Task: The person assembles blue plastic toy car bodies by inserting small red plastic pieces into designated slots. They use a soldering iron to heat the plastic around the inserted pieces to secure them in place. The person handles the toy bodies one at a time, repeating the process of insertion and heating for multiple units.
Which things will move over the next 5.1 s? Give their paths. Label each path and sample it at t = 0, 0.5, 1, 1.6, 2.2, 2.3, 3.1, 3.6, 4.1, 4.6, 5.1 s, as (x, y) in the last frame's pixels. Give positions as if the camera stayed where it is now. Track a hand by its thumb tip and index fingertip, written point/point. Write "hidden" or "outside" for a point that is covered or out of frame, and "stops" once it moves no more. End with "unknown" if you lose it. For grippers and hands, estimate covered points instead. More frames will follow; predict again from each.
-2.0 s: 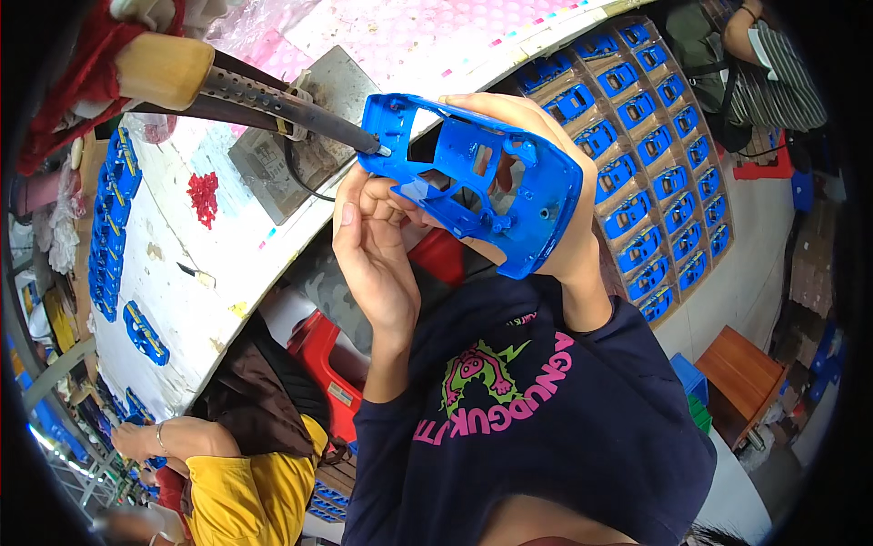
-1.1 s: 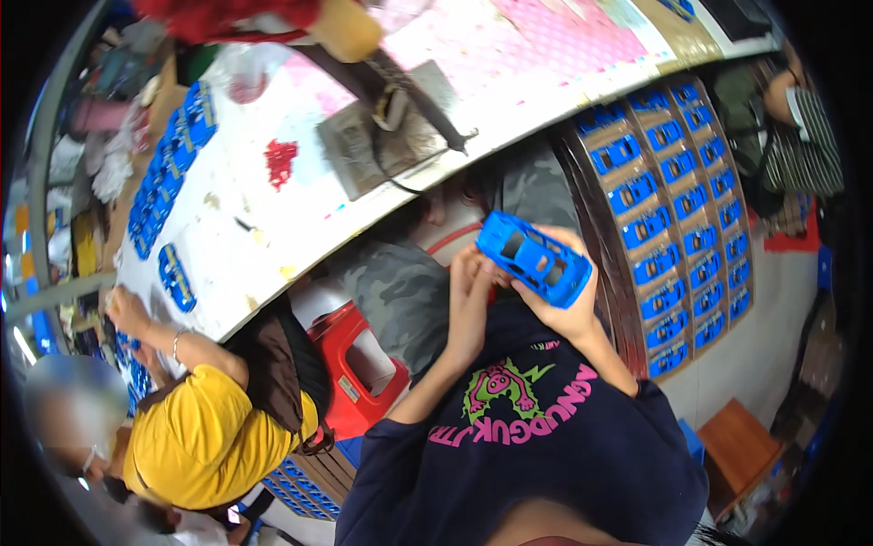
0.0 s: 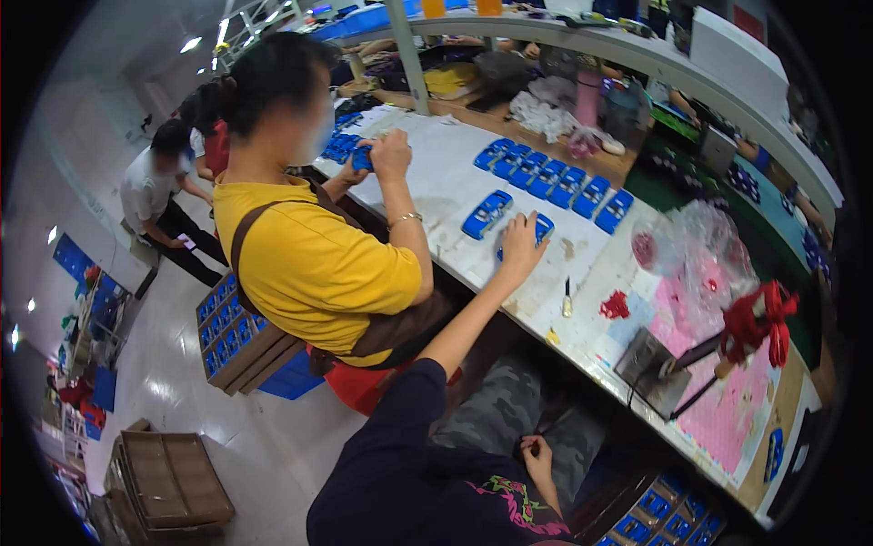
right hand: (526, 447)/(525, 441) (526, 449)/(527, 452) (518, 444)/(512, 450) (520, 434)/(517, 437) (544, 424)/(548, 428) (541, 424)/(544, 432) (538, 424)/(537, 435) stops

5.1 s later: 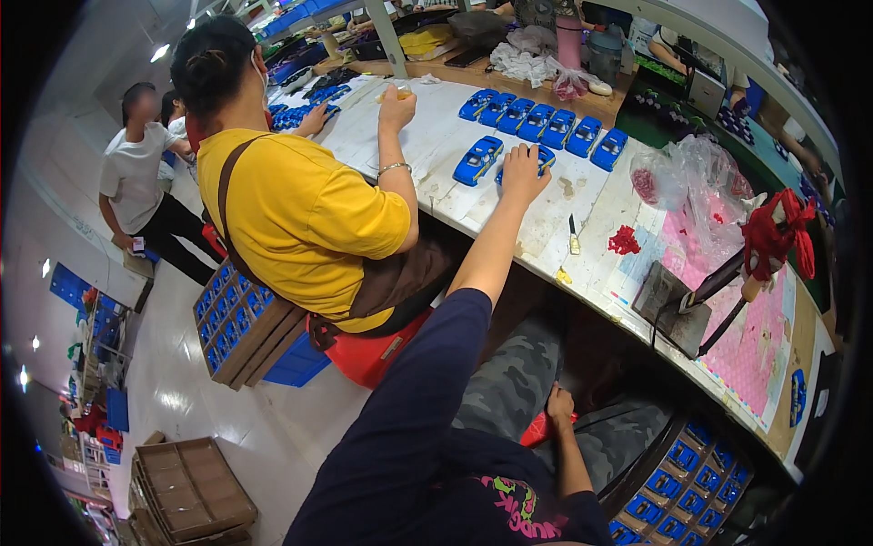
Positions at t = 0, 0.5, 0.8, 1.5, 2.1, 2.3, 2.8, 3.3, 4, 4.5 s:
blue toy car body: (798, 397) (798, 397) (798, 397) (798, 397) (798, 397) (798, 397) (798, 397) (792, 384) (786, 379) (785, 372)
left hand: (546, 170)/(534, 150) (546, 172)/(533, 149) (551, 169)/(541, 145) (558, 181)/(559, 176) (565, 178)/(568, 168) (567, 181)/(570, 172) (638, 242)/(634, 235) (641, 235)/(641, 232) (635, 229)/(637, 226) (634, 225)/(636, 220)
right hand: (556, 382)/(555, 395) (555, 381)/(554, 395) (555, 382)/(554, 396) (552, 382)/(551, 397) (552, 382)/(550, 397) (549, 382)/(550, 394) (585, 402)/(582, 402) (805, 380)/(811, 380) (784, 368)/(796, 377) (786, 368)/(796, 384)

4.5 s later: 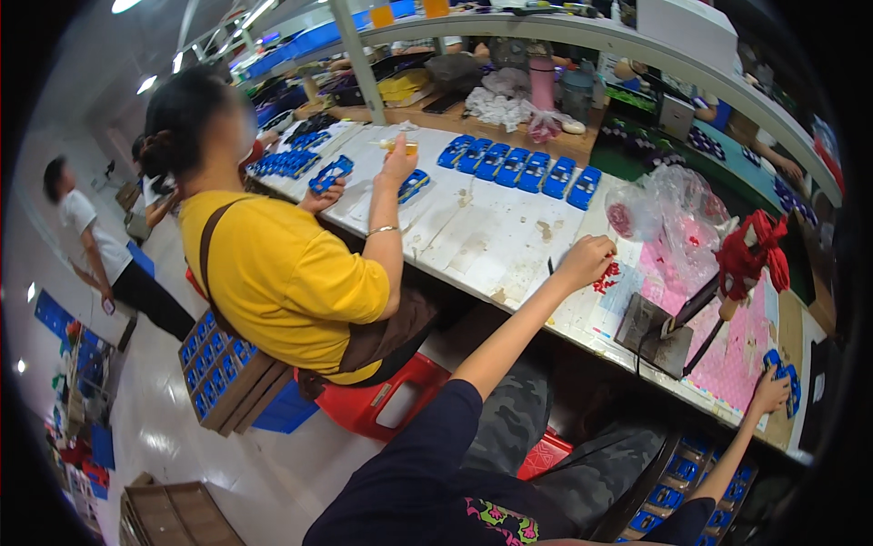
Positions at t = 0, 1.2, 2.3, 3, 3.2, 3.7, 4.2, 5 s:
blue toy car body: (773, 371) (771, 354) (650, 480) (677, 479) (684, 483) (693, 458) (694, 460) (656, 446)
small red plastic piece: hidden hidden (631, 433) (641, 450) (643, 455) (648, 465) (658, 460) (655, 412)
left hand: (610, 260)/(612, 255) (566, 221)/(564, 221) (630, 433)/(623, 426) (617, 446)/(625, 440) (616, 445)/(625, 437) (635, 469)/(647, 452) (640, 468)/(650, 456) (645, 446)/(650, 408)
right hand: (776, 365)/(788, 378) (760, 358)/(781, 363) (655, 512)/(623, 453) (666, 534)/(664, 456) (671, 539)/(691, 455) (700, 518)/(706, 449) (689, 531)/(715, 461) (610, 521)/(667, 449)

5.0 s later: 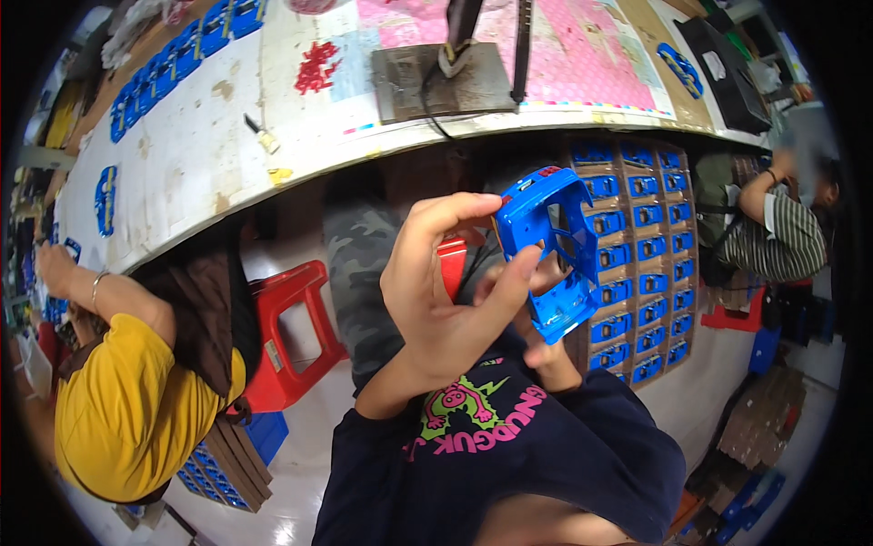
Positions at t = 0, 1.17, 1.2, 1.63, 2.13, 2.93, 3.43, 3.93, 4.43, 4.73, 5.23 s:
blue toy car body: (548, 253) (565, 291) (567, 292) (564, 293) (578, 307) (591, 296) (594, 298) (581, 301) (499, 213) (533, 173) (558, 146)
small red plastic piece: (505, 201) (546, 311) (547, 312) hidden hidden hidden hidden hidden hidden hidden hidden
left hand: (528, 259)/(487, 204) (533, 321)/(546, 279) (534, 321)/(547, 284) (538, 312)/(543, 308) (555, 339)/(564, 312) (579, 337)/(592, 283) (592, 338)/(596, 308) (571, 327)/(585, 297) (453, 204)/(439, 199) (454, 169)/(466, 163) (445, 121)/(489, 124)
right hand: (559, 376)/(570, 218) (587, 279)/(523, 239) (587, 279)/(524, 240) (593, 285)/(534, 242) (602, 293)/(543, 253) (594, 273)/(543, 257) (535, 252)/(541, 267) (523, 259)/(502, 259) (529, 265)/(528, 203) (538, 202)/(561, 162) (532, 167)/(588, 114)

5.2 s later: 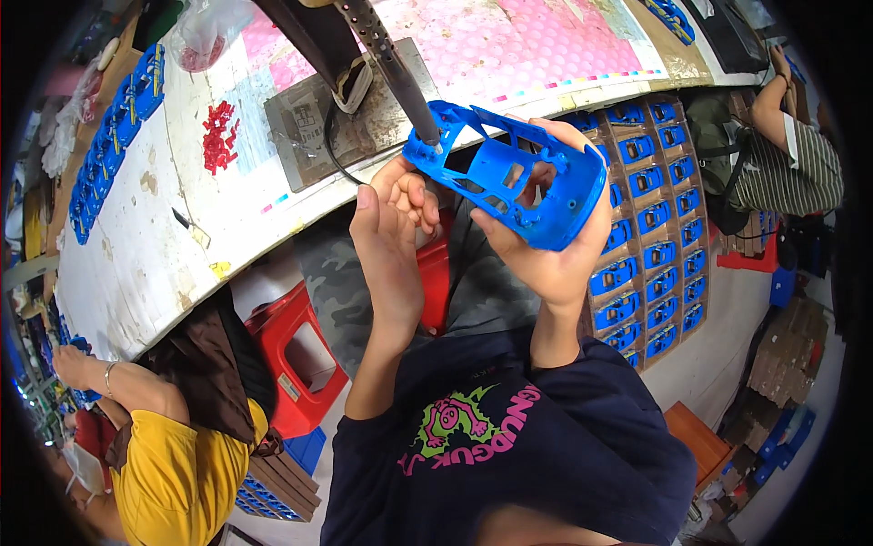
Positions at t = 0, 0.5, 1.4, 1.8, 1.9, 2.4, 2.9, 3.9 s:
blue toy car body: (507, 173) (523, 195) (528, 196) (531, 197) (532, 197) (533, 194) (536, 192) (502, 237)
left hand: (352, 184)/(420, 150) (342, 187)/(417, 142) (344, 188)/(426, 143) (346, 186)/(428, 142) (346, 187)/(428, 142) (345, 180)/(431, 141) (345, 179)/(430, 139) (427, 255)/(434, 212)
right hand: (475, 212)/(542, 123) (472, 234)/(562, 133) (470, 244)/(565, 139) (469, 243)/(568, 138) (470, 243)/(569, 138) (469, 238)/(570, 138) (469, 240)/(570, 139) (483, 281)/(546, 217)

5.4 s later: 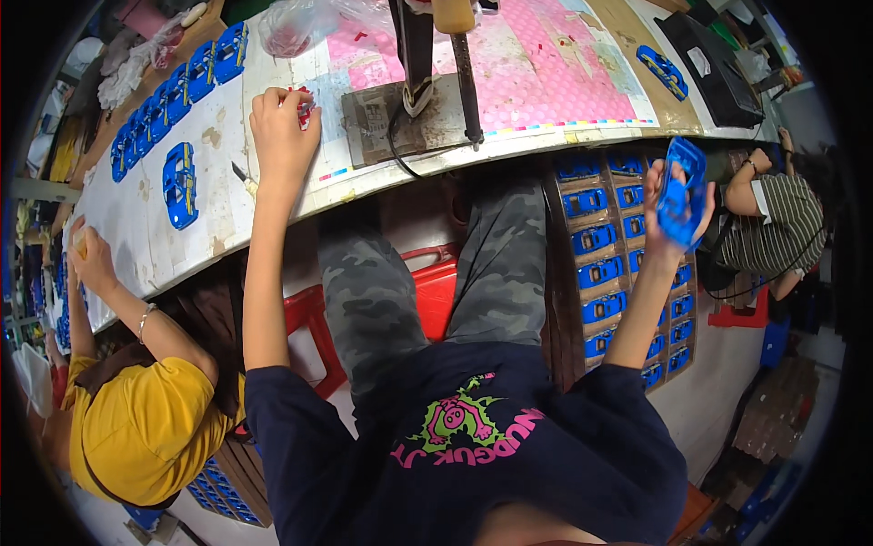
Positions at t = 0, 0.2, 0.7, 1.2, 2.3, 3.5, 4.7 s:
blue toy car body: (679, 192) (648, 264) (538, 355) (535, 368) (547, 381) (470, 417) (513, 368)
small red plastic piece: hidden (301, 104) (522, 343) (512, 367) hidden hidden hidden
left hand: (313, 108)/(309, 98) (312, 101)/(311, 95) (499, 356)/(506, 341) (492, 385)/(496, 366) (493, 403)/(522, 385) (320, 47)/(320, 34) (475, 382)/(474, 367)
right hand: (709, 183)/(674, 167) (690, 245)/(653, 219) (585, 395)/(516, 329) (578, 418)/(510, 348) (601, 418)/(526, 366) (516, 425)/(444, 389) (556, 420)/(483, 352)

